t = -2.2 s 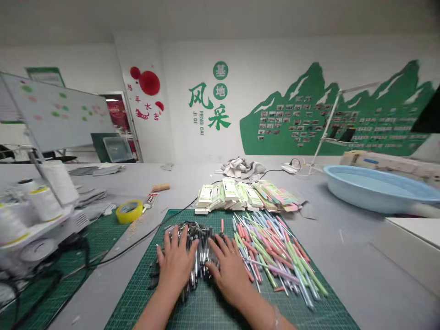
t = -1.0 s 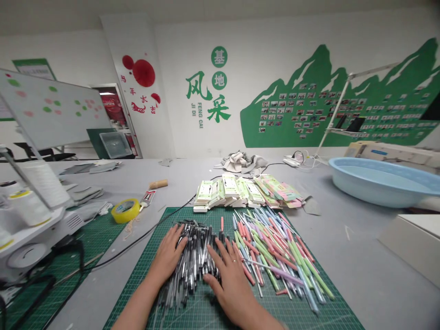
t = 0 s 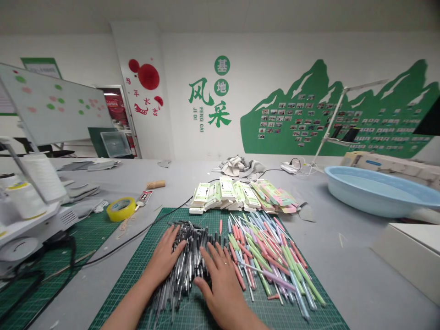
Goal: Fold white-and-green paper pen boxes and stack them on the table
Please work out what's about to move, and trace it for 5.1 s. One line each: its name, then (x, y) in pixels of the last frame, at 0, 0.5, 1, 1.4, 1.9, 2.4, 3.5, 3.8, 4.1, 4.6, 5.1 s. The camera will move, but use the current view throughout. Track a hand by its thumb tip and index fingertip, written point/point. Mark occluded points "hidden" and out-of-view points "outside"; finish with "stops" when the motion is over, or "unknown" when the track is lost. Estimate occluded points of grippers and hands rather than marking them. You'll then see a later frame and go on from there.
white-and-green paper pen box: (201, 192) (201, 192) (203, 192) (202, 194) (225, 204) (224, 209) (207, 210) (212, 211) (212, 211) (215, 215) (217, 218)
left hand: (183, 242)/(178, 227) (181, 232)/(178, 220) (203, 203)/(201, 200) (189, 196)/(192, 197) (206, 209)/(208, 197) (218, 237)/(214, 197) (197, 212)/(194, 184) (198, 210)/(201, 188) (200, 209)/(203, 189) (199, 207)/(202, 192) (198, 203)/(200, 191)
right hand: (198, 279)/(200, 250) (197, 280)/(198, 252) (207, 268)/(204, 247) (212, 204)/(210, 206) (228, 190)/(222, 192) (227, 195)/(221, 195) (201, 230)/(205, 190) (207, 225)/(208, 191) (211, 222)/(208, 191) (213, 222)/(207, 194) (212, 225)/(203, 195)

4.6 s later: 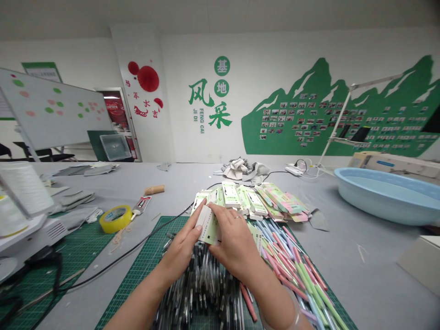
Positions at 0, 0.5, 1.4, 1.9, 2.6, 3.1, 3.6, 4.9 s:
white-and-green paper pen box: (219, 230) (221, 235) (226, 236) (235, 237) (237, 229) (192, 209) (179, 203) (176, 204)
left hand: (200, 223)/(204, 204) (199, 218)/(201, 202) (204, 224)/(201, 202) (212, 230)/(210, 211) (209, 249)/(215, 222) unknown
right hand: (218, 240)/(210, 206) (216, 245)/(205, 208) (213, 242)/(206, 208) (221, 244)/(210, 215) (223, 241)/(210, 215) (213, 239)/(208, 222) (217, 237)/(213, 220) (228, 222)/(226, 214)

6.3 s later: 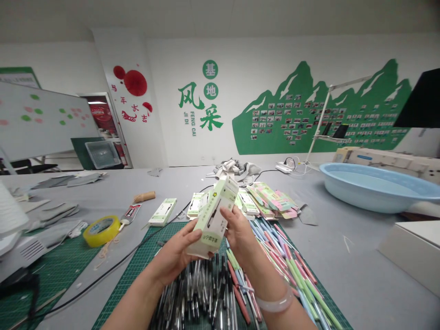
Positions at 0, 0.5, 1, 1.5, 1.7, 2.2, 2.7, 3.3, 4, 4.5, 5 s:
white-and-green paper pen box: (214, 218) (230, 221) (225, 223) (229, 222) (229, 221) (231, 220) (228, 222) (227, 223) (229, 224) (228, 223) (222, 228)
left hand: (203, 230)/(210, 221) (197, 219)/(218, 226) (209, 237)/(205, 229) (213, 237)/(208, 233) (211, 238)/(207, 232) (208, 234)/(205, 222) (205, 234)/(212, 227) (203, 238)/(212, 231) (201, 244)/(217, 235) (201, 244)/(215, 235) (206, 240)/(204, 231)
right hand: (220, 208)/(219, 201) (239, 198)/(228, 202) (238, 200)/(225, 204) (235, 202)/(227, 204) (236, 202)/(231, 203) (240, 202)/(232, 202) (240, 203)/(226, 203) (238, 204)/(223, 203) (239, 204)/(228, 202) (237, 202)/(227, 201) (234, 203)/(218, 206)

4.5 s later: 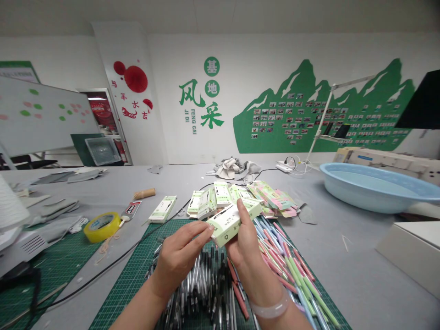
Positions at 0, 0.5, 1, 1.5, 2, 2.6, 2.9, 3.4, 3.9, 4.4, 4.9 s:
white-and-green paper pen box: (231, 220) (226, 224) (230, 223) (227, 226) (232, 214) (173, 202) stops
white-and-green paper pen box: (196, 201) (196, 201) (196, 201) (196, 201) (196, 201) (196, 201) (196, 201) (203, 198) (203, 223) (198, 208) (193, 233)
left hand: (202, 241)/(215, 232) (206, 237)/(205, 228) (205, 234)/(201, 232) (206, 234)/(203, 229) (215, 242)/(215, 221) (166, 213)/(160, 206) (196, 202)/(191, 198) (207, 197)/(203, 197) (186, 215)/(196, 218) (191, 219)/(182, 190) (188, 229)/(190, 210)
right hand: (238, 200)/(228, 199) (235, 200)/(218, 204) (240, 201)/(224, 202) (235, 202)/(221, 208) (222, 204)/(223, 202) (241, 199)/(243, 197) (244, 199)/(245, 196) (247, 197)/(247, 195) (220, 215)/(220, 195) (214, 211)/(211, 210) (183, 248)/(197, 205)

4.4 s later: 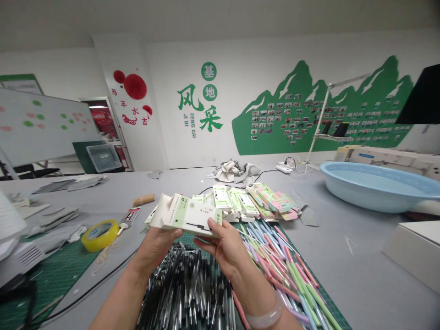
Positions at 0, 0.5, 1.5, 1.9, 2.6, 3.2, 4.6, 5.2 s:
white-and-green paper pen box: (191, 215) (188, 241) (195, 227) (191, 224) (170, 214) (159, 209) stops
white-and-green paper pen box: (200, 203) (200, 203) (200, 203) (200, 203) (200, 203) (200, 201) (226, 222) (224, 219)
left hand: (185, 227)/(177, 197) (181, 237)/(185, 216) (194, 236)/(198, 225) (185, 223)/(183, 217) unknown
right hand: (208, 217)/(207, 216) (176, 258)/(192, 212) (192, 245)/(202, 217) (196, 237)/(198, 224) (227, 208)/(229, 204) (235, 202)/(237, 200) (228, 203)/(225, 208) (228, 203)/(229, 206)

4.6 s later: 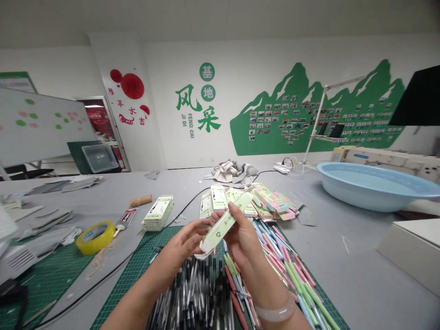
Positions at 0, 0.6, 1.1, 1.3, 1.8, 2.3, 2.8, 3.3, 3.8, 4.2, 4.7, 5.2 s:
white-and-green paper pen box: (225, 223) (223, 220) (219, 224) (222, 222) (218, 221) (218, 222) (217, 224) (215, 225) (218, 226) (218, 226) (218, 225) (222, 220)
left hand: (204, 235)/(212, 223) (207, 244)/(204, 227) (207, 241)/(201, 235) (203, 235)/(199, 231) (197, 236)/(199, 235) (198, 246)/(207, 236) (198, 245)/(204, 240) (197, 240)/(194, 234) (199, 245)/(203, 233) (197, 246)/(202, 238) (198, 240)/(196, 237) (206, 246)/(207, 230)
right hand: (227, 203)/(224, 209) (227, 204)/(228, 207) (224, 206)/(224, 208) (231, 203)/(226, 209) (233, 204)/(222, 209) (231, 204)/(221, 211) (234, 204)/(219, 208) (237, 203)/(220, 207) (239, 203)/(219, 208) (239, 202)/(223, 206) (240, 204)/(221, 206) (232, 204)/(226, 208)

